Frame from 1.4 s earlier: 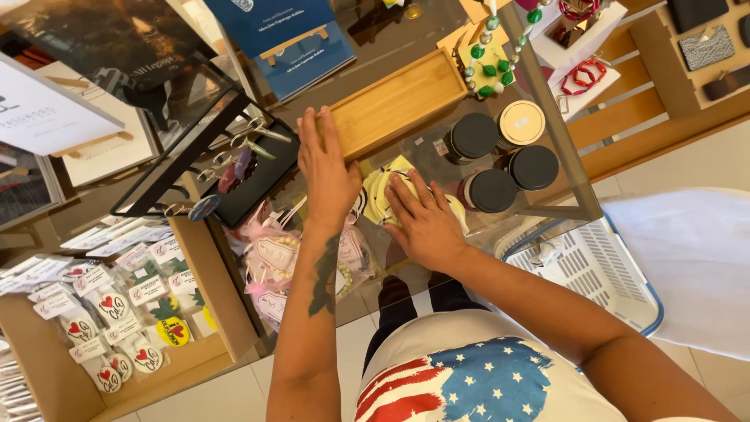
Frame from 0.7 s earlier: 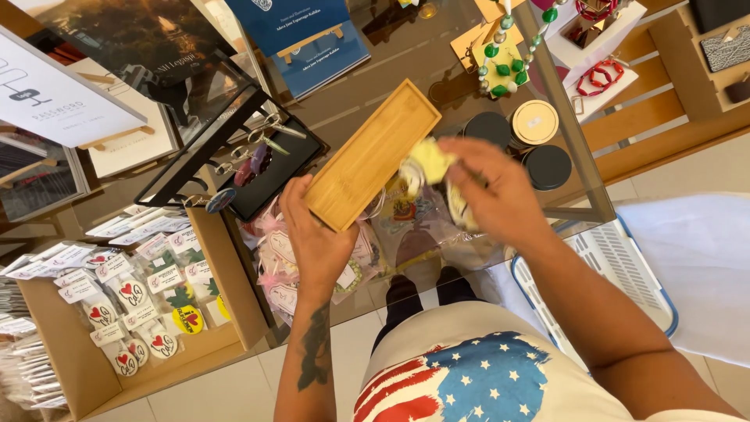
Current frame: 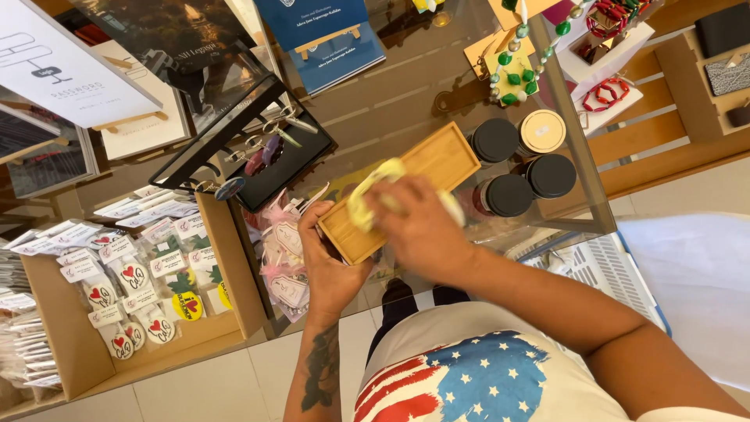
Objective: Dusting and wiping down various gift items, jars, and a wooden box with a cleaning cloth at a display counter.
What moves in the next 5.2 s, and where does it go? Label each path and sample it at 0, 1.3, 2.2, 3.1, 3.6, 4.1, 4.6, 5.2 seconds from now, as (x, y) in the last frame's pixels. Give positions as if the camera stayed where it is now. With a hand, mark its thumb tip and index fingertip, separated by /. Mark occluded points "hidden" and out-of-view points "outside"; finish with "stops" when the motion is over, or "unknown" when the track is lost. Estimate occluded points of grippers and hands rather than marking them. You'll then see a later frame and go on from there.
rectangular wooden box: (400, 192) (387, 194) (411, 185) (389, 189) (384, 190) (392, 191) (402, 182) (394, 189)
yellow cleaning cloth: (387, 193) (451, 171) (349, 222) (438, 164) (423, 159) (392, 174) (383, 195) (398, 186)
left hand: (371, 250)/(333, 209) (354, 259)/(315, 211) (377, 252)/(327, 207) (362, 251)/(327, 204) (361, 254)/(323, 210) (368, 254)/(326, 210) (384, 243)/(343, 201) (377, 252)/(328, 208)
right hand: (377, 219)/(370, 205) (464, 181)/(442, 165) (349, 263)/(331, 230) (425, 195)/(432, 170) (418, 189)/(419, 168) (388, 200)/(382, 178) (389, 226)/(378, 205) (403, 217)/(397, 205)

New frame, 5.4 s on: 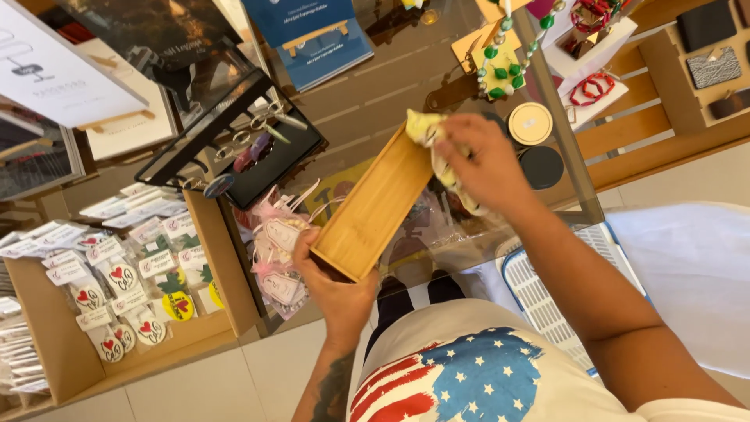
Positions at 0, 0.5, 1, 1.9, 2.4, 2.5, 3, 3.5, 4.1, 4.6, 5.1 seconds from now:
rectangular wooden box: (377, 202) (404, 216) (421, 224) stops
yellow cleaning cloth: (443, 152) (444, 151) (408, 140) (367, 115) (385, 80) (391, 74) (410, 53) (404, 64) (367, 99) (362, 113) (388, 88)
left hand: (368, 263)/(313, 233) (407, 278)/(355, 253) (409, 281)/(372, 249) (381, 154)/(362, 118) (393, 120)/(376, 83) (396, 117)/(383, 76) (398, 108)/(401, 52) (397, 117)/(396, 65) (374, 146)/(358, 101) (368, 156)/(351, 115) (392, 129)/(380, 89)
right hand: (436, 148)/(438, 147) (447, 123)/(436, 119) (399, 121)/(394, 112) (390, 144)/(375, 128) (413, 115)/(387, 90) (415, 112)/(394, 84) (430, 99)/(414, 62) (425, 108)/(408, 72) (390, 128)/(370, 106) (391, 142)/(364, 119) (418, 120)/(390, 96)

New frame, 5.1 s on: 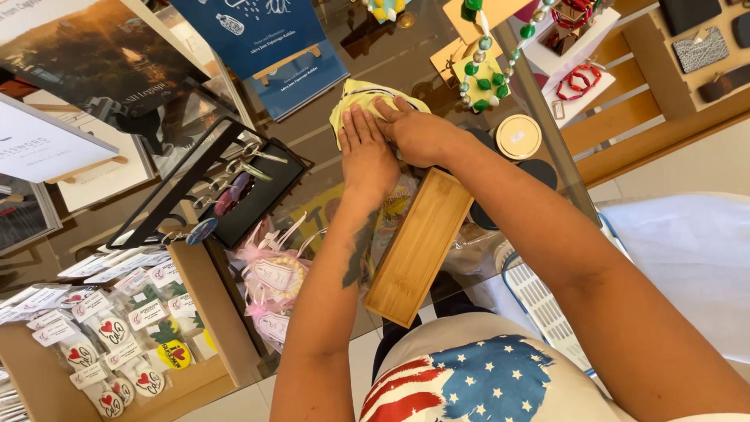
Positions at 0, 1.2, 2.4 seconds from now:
rectangular wooden box: (418, 247) (418, 247) (407, 212)
yellow cleaning cloth: (374, 114) (369, 109) (384, 197)
left hand: (381, 154)/(366, 114) (383, 145)/(361, 111) (417, 265)/(371, 222)
right hand: (407, 143)/(377, 121) (406, 135)/(378, 118) (415, 217)/(406, 197)

